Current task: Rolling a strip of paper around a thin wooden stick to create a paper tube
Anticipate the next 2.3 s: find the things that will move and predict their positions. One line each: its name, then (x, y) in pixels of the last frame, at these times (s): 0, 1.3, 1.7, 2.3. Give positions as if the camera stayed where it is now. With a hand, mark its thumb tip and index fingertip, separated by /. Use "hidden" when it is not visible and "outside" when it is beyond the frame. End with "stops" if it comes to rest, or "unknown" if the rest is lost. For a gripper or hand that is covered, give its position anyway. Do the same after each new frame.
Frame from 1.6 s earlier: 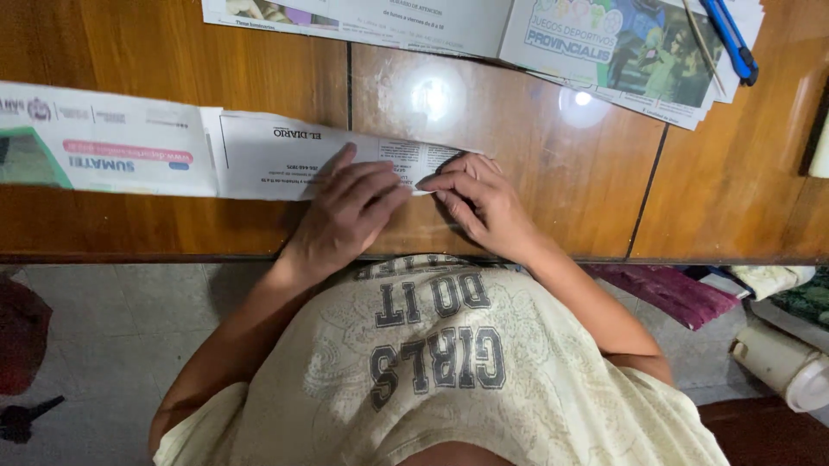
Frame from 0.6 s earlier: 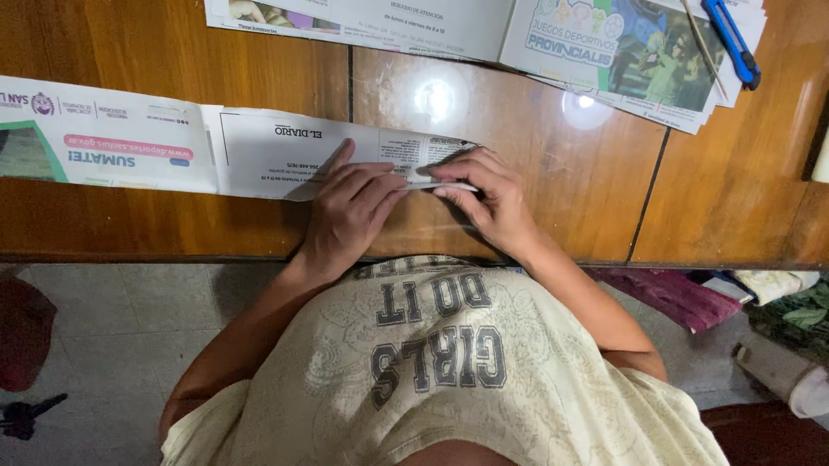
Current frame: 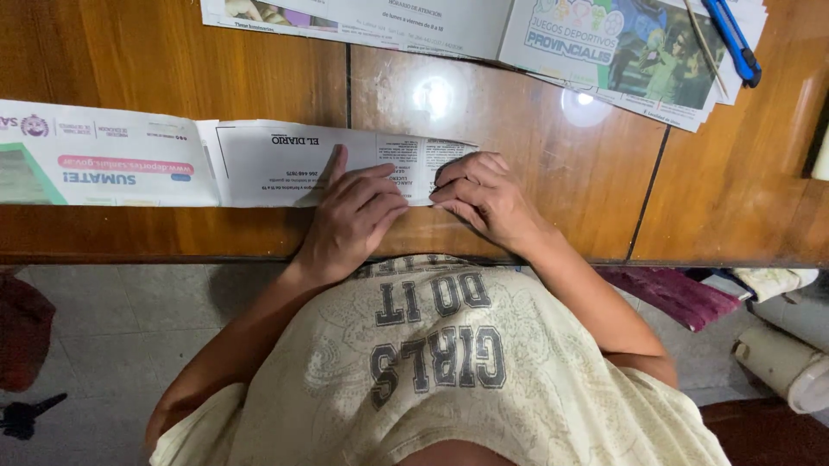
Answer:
right hand: (433, 202)/(438, 199) (438, 206)/(446, 199) (434, 210)/(449, 203) (442, 212)/(462, 190)

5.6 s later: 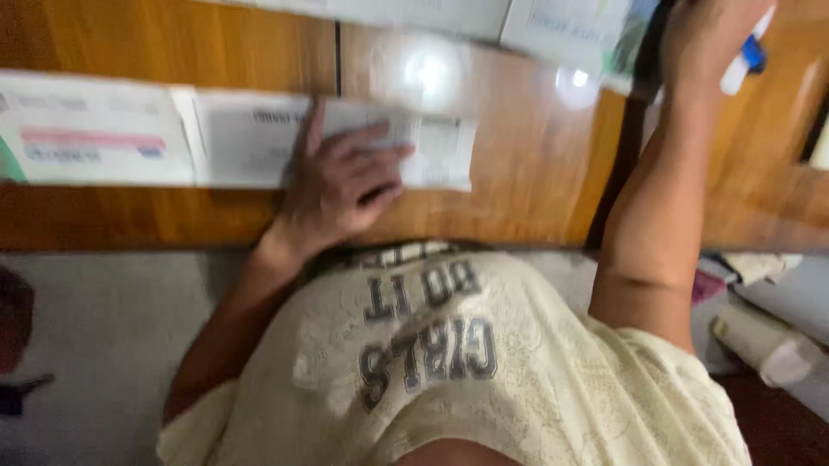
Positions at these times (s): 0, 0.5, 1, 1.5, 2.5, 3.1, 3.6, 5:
long newspaper strip: (201, 137) (238, 176) (237, 180) (241, 178) (244, 180) (238, 181) (242, 180) (249, 182)
thin wooden stick: hidden (454, 147) (461, 176) (453, 186) (447, 192) stops
left hand: (407, 185)/(405, 172) (389, 186)/(378, 186) (398, 195)/(379, 171) (400, 201)/(390, 183) (394, 189)/(383, 197) (391, 195)/(395, 200) (392, 188)/(400, 197) (403, 187)/(404, 189)

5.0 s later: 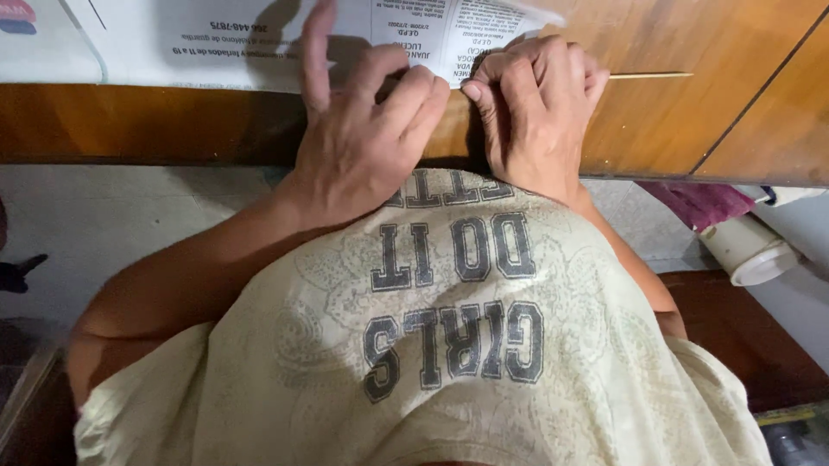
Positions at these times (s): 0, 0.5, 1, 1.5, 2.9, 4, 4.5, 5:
long newspaper strip: (168, 41) (160, 35) (168, 40) (190, 61) (178, 66) (160, 60) (155, 60) (158, 73)
thin wooden stick: (499, 82) (504, 76) (500, 77) (484, 75) (399, 84) (411, 76) (407, 72) (395, 67)
left hand: (429, 70)/(431, 74) (440, 102)/(442, 77) (430, 89)/(446, 65) (416, 86)/(417, 75) (415, 87)/(415, 68) (413, 82)/outside (407, 65)/outside (408, 40)/outside
right hand: (470, 81)/(484, 76) (475, 75)/(488, 80) (495, 80)/(505, 67) (660, 58)/(668, 68) (454, 102)/(471, 82) (443, 103)/(445, 65) (425, 109)/(433, 65) (407, 126)/(427, 59)

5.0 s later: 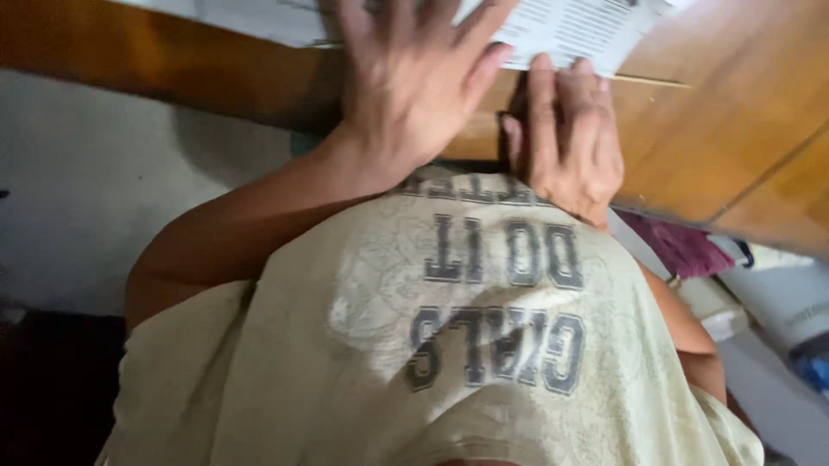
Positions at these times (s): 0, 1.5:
thin wooden stick: (503, 63) (530, 53)
right hand: (507, 122)/(541, 62) (515, 116)/(551, 48)

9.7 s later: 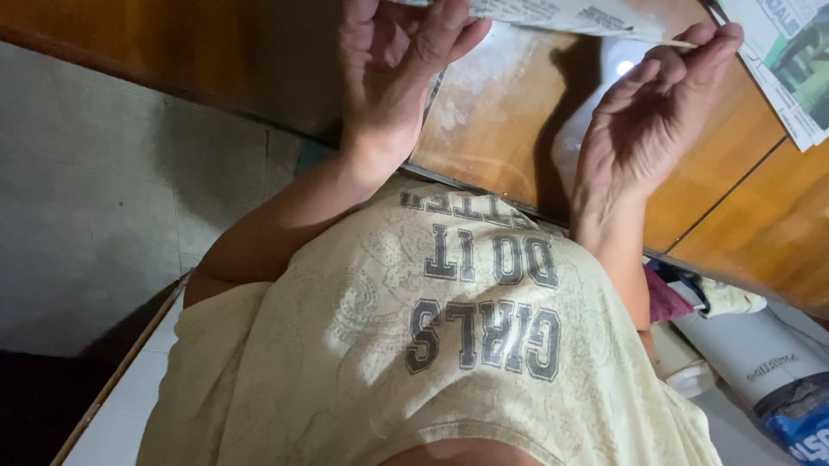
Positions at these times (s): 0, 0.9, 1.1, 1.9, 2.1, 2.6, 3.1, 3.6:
long newspaper strip: (531, 12) (514, 7) (534, 4) (545, 13) (548, 13) (538, 20) (537, 21) (531, 22)
thin wooden stick: (563, 27) (570, 40) (604, 40) (638, 45) (654, 42) (650, 50) (661, 51) (662, 46)
left hand: (457, 24)/outside (470, 21)/(469, 15) (436, 10)/outside (453, 10)/(441, 4) (451, 6)/(447, 9) (449, 3)/(447, 11) (448, 10)/(447, 4) (445, 10)/(443, 10)
right hand: (717, 62)/(729, 28) (693, 46)/(699, 35) (740, 52)/(741, 45) (809, 85)/(791, 63) (799, 94)/(815, 58) (791, 106)/(800, 86) (807, 113)/(824, 89) (814, 113)/(825, 84)

